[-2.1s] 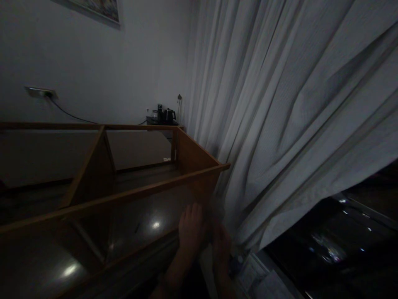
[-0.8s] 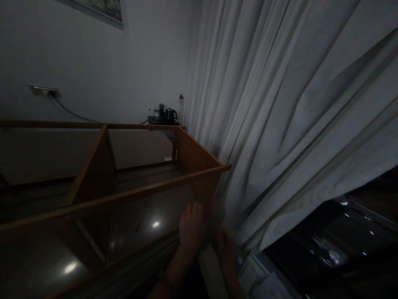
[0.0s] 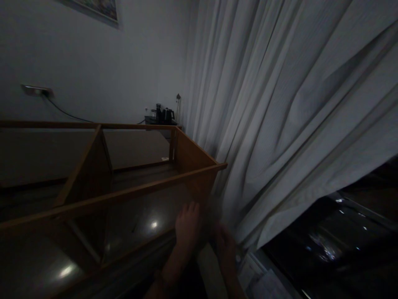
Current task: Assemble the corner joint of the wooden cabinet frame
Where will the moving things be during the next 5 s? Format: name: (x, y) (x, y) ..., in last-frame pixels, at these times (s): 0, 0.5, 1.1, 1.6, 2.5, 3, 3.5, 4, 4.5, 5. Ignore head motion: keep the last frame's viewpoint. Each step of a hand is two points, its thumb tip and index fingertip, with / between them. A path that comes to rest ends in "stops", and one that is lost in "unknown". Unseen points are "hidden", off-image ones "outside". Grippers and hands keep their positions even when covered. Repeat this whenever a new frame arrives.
right hand: (217, 226)/(211, 231) (214, 226)/(210, 226) (213, 225)/(210, 226) (213, 225)/(211, 225) (211, 222)/(205, 229) (211, 223)/(211, 222) (212, 232)/(209, 222) (208, 231)/(205, 222) (212, 224)/(208, 224) (213, 223)/(211, 221)

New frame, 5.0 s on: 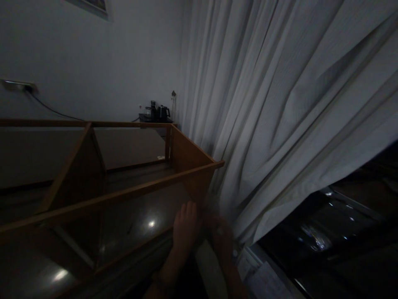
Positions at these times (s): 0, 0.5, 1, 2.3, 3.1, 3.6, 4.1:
right hand: (210, 221)/(208, 219) (208, 223)/(206, 225) (208, 220)/(202, 227) (211, 220)/(206, 222) (208, 223)/(205, 224) (207, 220)/(202, 225) (208, 224)/(206, 219)

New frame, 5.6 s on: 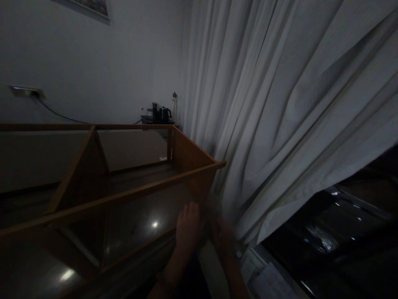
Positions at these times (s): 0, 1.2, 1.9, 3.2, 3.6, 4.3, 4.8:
right hand: (212, 221)/(210, 224) (212, 220)/(205, 231) (210, 227)/(207, 219) (211, 225)/(207, 216) (211, 223)/(209, 221) (210, 221)/(207, 219) (208, 228)/(205, 216)

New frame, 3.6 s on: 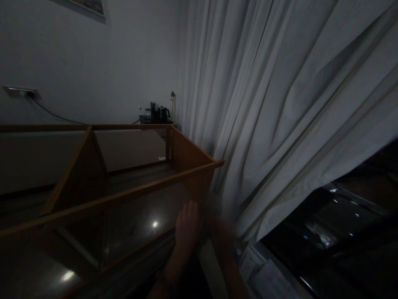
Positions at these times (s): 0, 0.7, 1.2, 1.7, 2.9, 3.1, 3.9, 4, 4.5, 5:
right hand: (211, 221)/(209, 220) (209, 220)/(206, 218) (208, 226)/(205, 215) (214, 218)/(206, 215) (211, 220)/(203, 226) (210, 220)/(208, 215) (209, 224)/(206, 217) (210, 222)/(206, 218) (212, 219)/(206, 222) (212, 224)/(210, 216)

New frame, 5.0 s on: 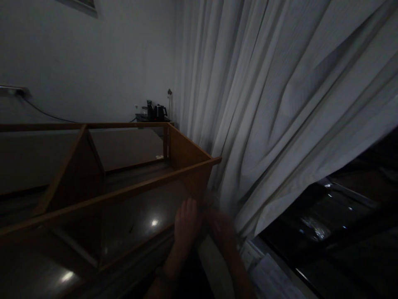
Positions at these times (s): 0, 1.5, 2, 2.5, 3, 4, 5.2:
right hand: (211, 221)/(208, 212) (207, 224)/(205, 214) (206, 221)/(201, 215) (209, 216)/(204, 216) (211, 221)/(207, 214) (208, 216)/(203, 222) (212, 214)/(205, 216)

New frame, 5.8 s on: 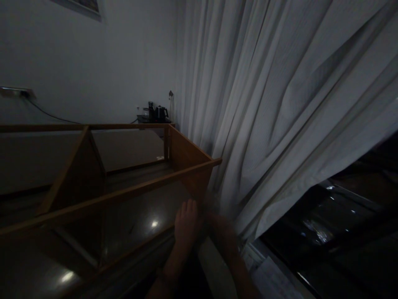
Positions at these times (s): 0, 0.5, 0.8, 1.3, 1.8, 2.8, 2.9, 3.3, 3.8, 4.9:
left hand: (201, 213)/(195, 203) (200, 213)/(195, 203) (200, 214)/(194, 202) (200, 215)/(194, 202) (201, 214)/(194, 203) (199, 216)/(199, 208) (201, 217)/(203, 206) (200, 218)/(206, 208) stops
right hand: (212, 224)/(207, 216) (210, 223)/(204, 220) (209, 219)/(204, 225) (208, 218)/(203, 228) (210, 218)/(206, 221) (210, 217)/(206, 225) (210, 217)/(206, 225) (209, 217)/(206, 224) stops

